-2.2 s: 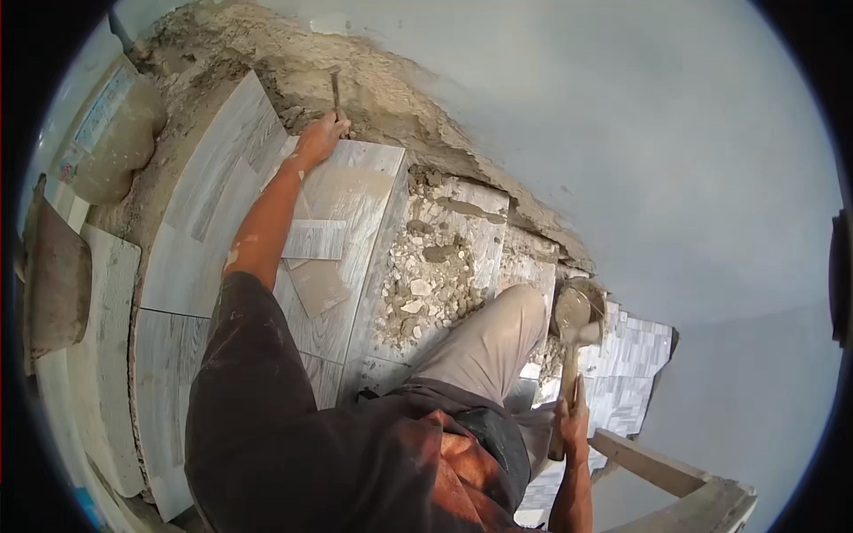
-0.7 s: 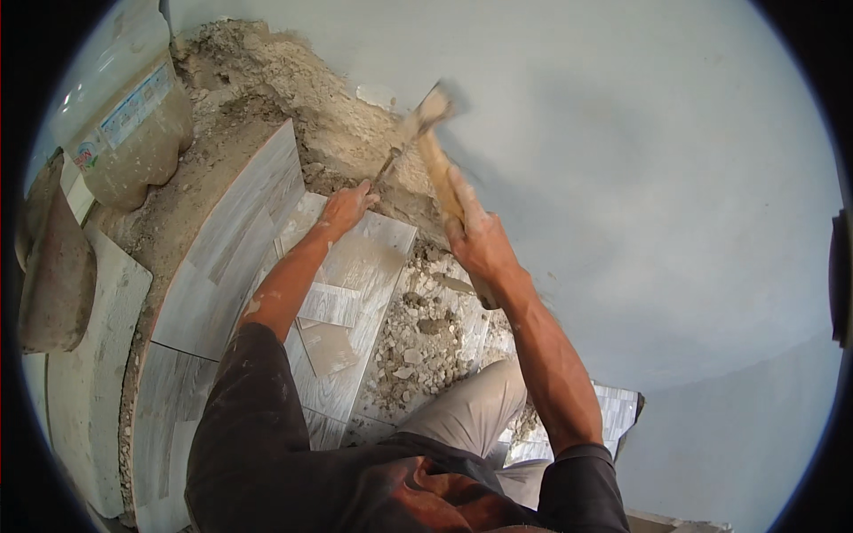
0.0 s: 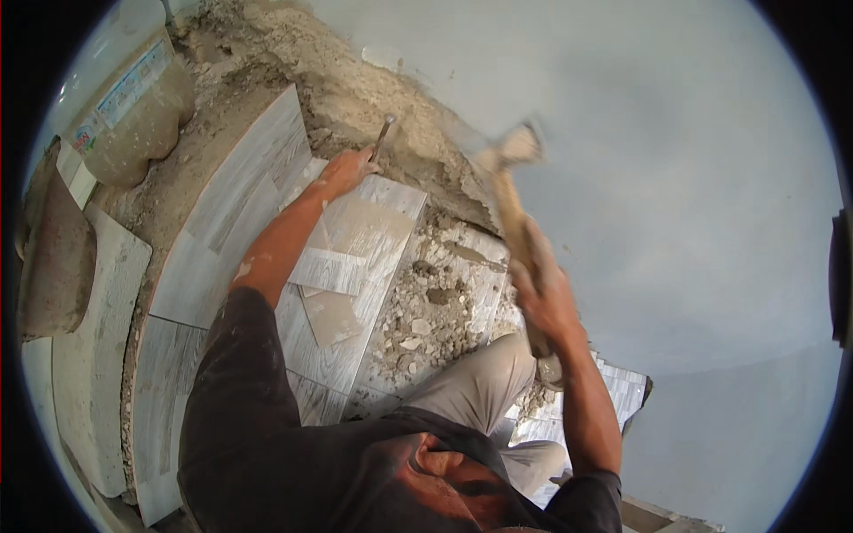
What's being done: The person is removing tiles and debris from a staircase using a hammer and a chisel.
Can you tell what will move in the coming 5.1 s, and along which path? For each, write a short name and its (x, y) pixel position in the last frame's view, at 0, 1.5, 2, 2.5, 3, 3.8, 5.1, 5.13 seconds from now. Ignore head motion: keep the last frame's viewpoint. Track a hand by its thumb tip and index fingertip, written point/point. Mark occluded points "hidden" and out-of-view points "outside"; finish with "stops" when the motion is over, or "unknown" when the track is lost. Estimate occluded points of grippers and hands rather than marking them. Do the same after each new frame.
wooden-handled hatchet: (513, 224) (560, 443) (546, 445) (531, 422) (437, 341) (420, 342) stops
thin metal chisel: (380, 141) (361, 117) (376, 123) (362, 119) (343, 249) (323, 97) (329, 83) (333, 81)
left hand: (377, 166)/(371, 155) (379, 141)/(372, 140) (386, 148)/(372, 141) (377, 142)/(373, 143) (365, 284)/(365, 270) (340, 109)/(324, 109) (332, 92)/(321, 93) (332, 93)/(321, 93)
right hand: (517, 267)/(530, 226) (552, 459)/(571, 441) (540, 462)/(558, 442) (530, 445)/(545, 419) (437, 351)/(440, 323) (546, 403)/(552, 388) (422, 353)/(430, 333) (418, 353)/(425, 334)

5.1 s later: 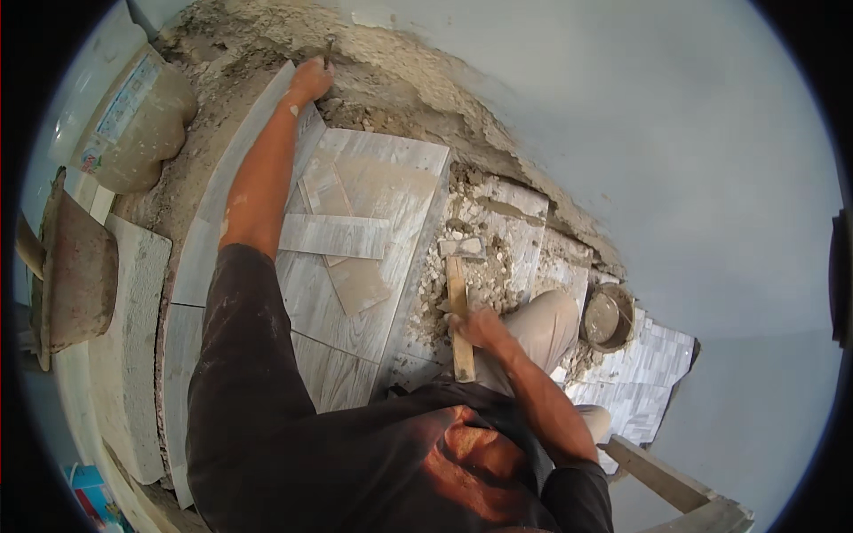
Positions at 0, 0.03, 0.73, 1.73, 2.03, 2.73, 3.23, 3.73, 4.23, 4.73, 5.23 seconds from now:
wooden-handled hatchet: (458, 304) (461, 304) (389, 20) (578, 211) (618, 278) (592, 293) (510, 207) (382, 86) (401, 95) (577, 239) (575, 247)
thin metal chisel: (327, 56) (330, 53) (327, 63) (381, 111) (369, 96) (381, 140) (343, 73) (355, 74) (356, 82) (357, 96) (351, 78)
left hand: (332, 64)/(321, 67) (331, 65)/(321, 67) (331, 78)/(320, 77) (386, 115)/(392, 103) (366, 107)/(369, 98) (364, 141)/(375, 131) (354, 81)/(353, 79) (364, 80)/(361, 77) (361, 84)/(360, 79) (357, 105)/(359, 98) (358, 89)/(354, 91)
right hand: (458, 314)/(465, 292) (454, 314)/(461, 294) (386, 55)/(402, 5) (573, 243)/(590, 195) (605, 300)/(632, 264) (574, 319)/(604, 276) (497, 248)/(516, 199) (382, 105)/(393, 55) (407, 123)/(409, 74) (563, 264)/(587, 227) (555, 275)/(585, 236)

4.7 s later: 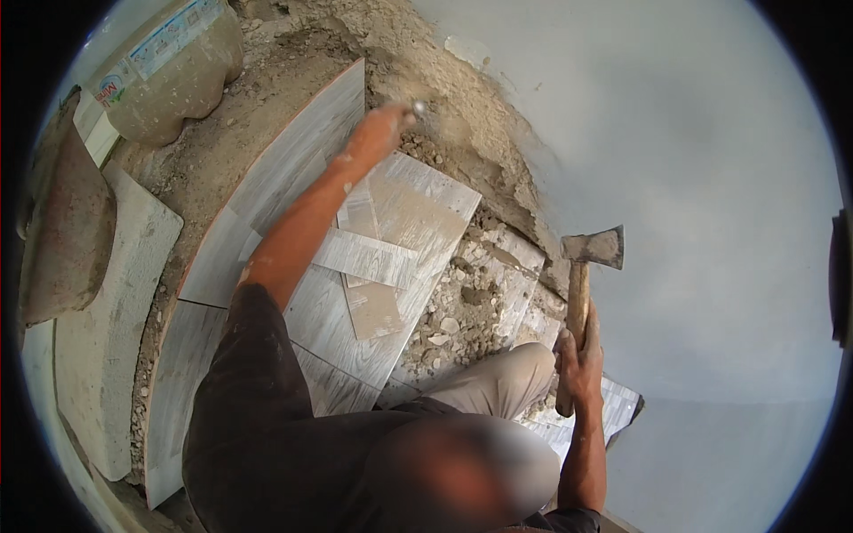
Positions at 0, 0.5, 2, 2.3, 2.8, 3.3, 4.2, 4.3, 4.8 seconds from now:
wooden-handled hatchet: (577, 309) (580, 319) (441, 134) (489, 191) (575, 314) (465, 163) (584, 338) (592, 363) (568, 439)
thin metal chisel: (411, 115) (410, 94) (395, 102) (386, 97) (412, 127) (408, 116) (405, 104) (390, 88) (390, 100)
left hand: (408, 125)/(412, 117) (414, 108)/(406, 108) (397, 107)/(390, 104) (400, 110)/(393, 116) (410, 128)/(411, 123) (408, 127)/(402, 120) (420, 115)/(410, 115) (410, 103)/(398, 107) (408, 106)/(398, 110)
right hand: (566, 331)/(590, 302) (563, 342)/(590, 312) (439, 169)/(459, 123) (490, 229)/(511, 183) (561, 338)/(588, 306) (460, 206)/(486, 153) (566, 356)/(588, 330) (574, 376)/(599, 351) (558, 445)/(574, 434)

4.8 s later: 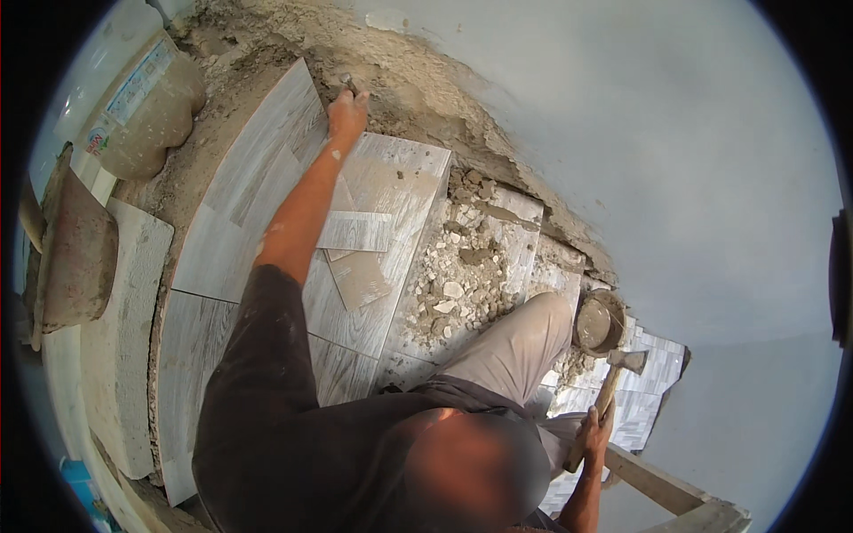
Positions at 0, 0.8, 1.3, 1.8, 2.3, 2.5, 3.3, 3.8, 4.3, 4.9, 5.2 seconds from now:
wooden-handled hatchet: (604, 397) (586, 398) (527, 181) (491, 157) (583, 362) (518, 318) (441, 310) stops
thin metal chisel: (350, 89) (384, 101) (415, 107) (422, 124) (377, 99) (357, 160) (365, 286) (376, 275) (388, 271) (350, 312) (344, 300)
left hand: (368, 90)/(361, 97) (400, 104)/(385, 107) (421, 109)/(408, 103) (423, 124)/(420, 116) (372, 70)/(373, 77) (359, 116)/(374, 114) (368, 287)/(371, 296) (382, 285)/(382, 301) (391, 283)/(381, 287) (352, 324)/(346, 298) (347, 313)/(340, 291)
right hand: (595, 407)/(611, 393) (581, 408)/(598, 391) (509, 210)/(537, 164) (496, 199)/(514, 166) (577, 372)/(590, 347) (516, 327)/(525, 309) (573, 356)/(576, 343) (588, 408)/(593, 399) (594, 415)/(598, 409) stops

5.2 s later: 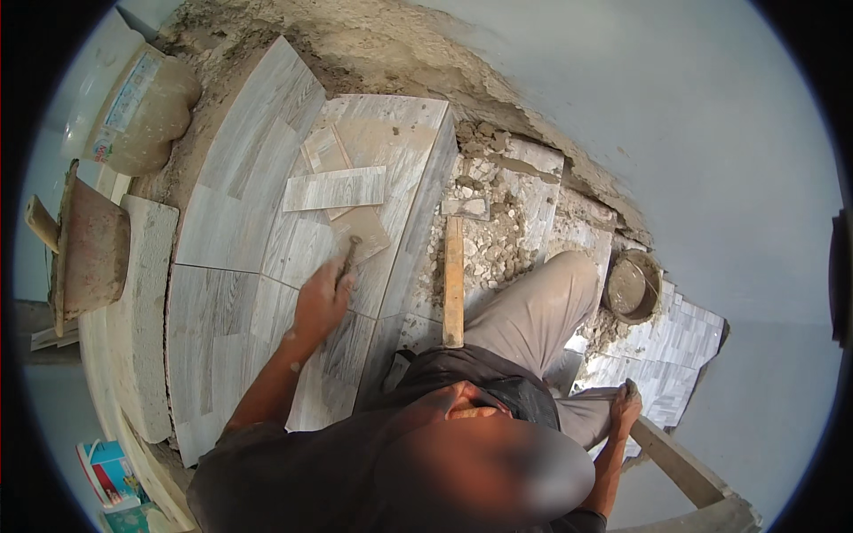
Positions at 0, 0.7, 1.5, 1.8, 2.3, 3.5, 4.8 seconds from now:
thin metal chisel: (346, 261) (369, 86) (370, 106) (369, 112) (366, 118) hidden (375, 111)
grey wood-look tile strip: (335, 188) (335, 188) (335, 188) (335, 188) (335, 188) (331, 190) (486, 138)
left hand: (349, 274)/(342, 252) (378, 94)/(368, 78) (375, 113)/(372, 89) (387, 118)/(373, 86) (387, 125)/(369, 97) (400, 117)/(389, 87) (389, 120)/(380, 90)
right hand: (625, 388)/(628, 381) (625, 392)/(629, 386) (625, 349)/(633, 336) (519, 198)/(522, 171) (463, 163)/(465, 149) (368, 221)/(365, 173) (492, 155)/(502, 151)

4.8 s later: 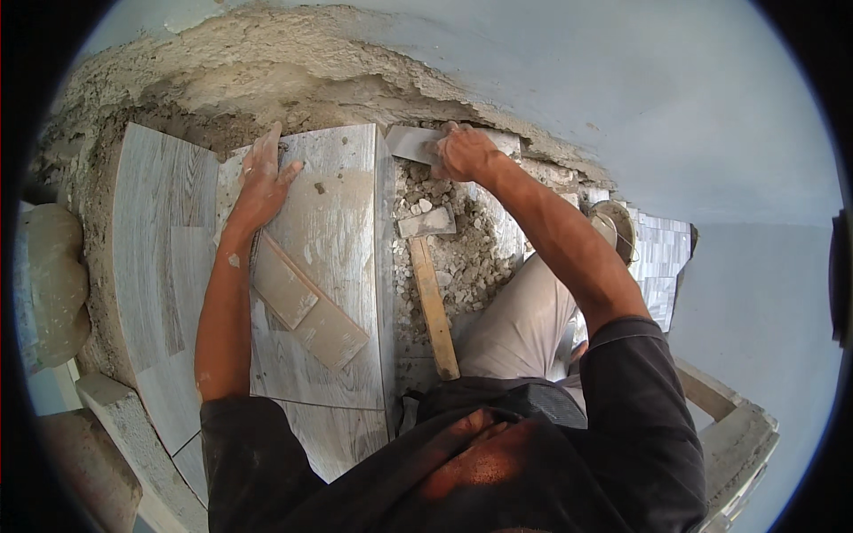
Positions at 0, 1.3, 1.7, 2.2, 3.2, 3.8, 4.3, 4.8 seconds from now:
grey wood-look tile strip: (424, 147) (431, 150) (439, 162) (464, 180) (423, 147) (433, 143) (420, 147) (438, 144)
right hand: (435, 161)/(444, 151) (442, 182)/(448, 166) (448, 191)/(468, 174) (481, 212)/(484, 193) (444, 171)/(433, 147) (447, 170)/(440, 145) (438, 171)/(428, 144) (447, 161)/(462, 151)

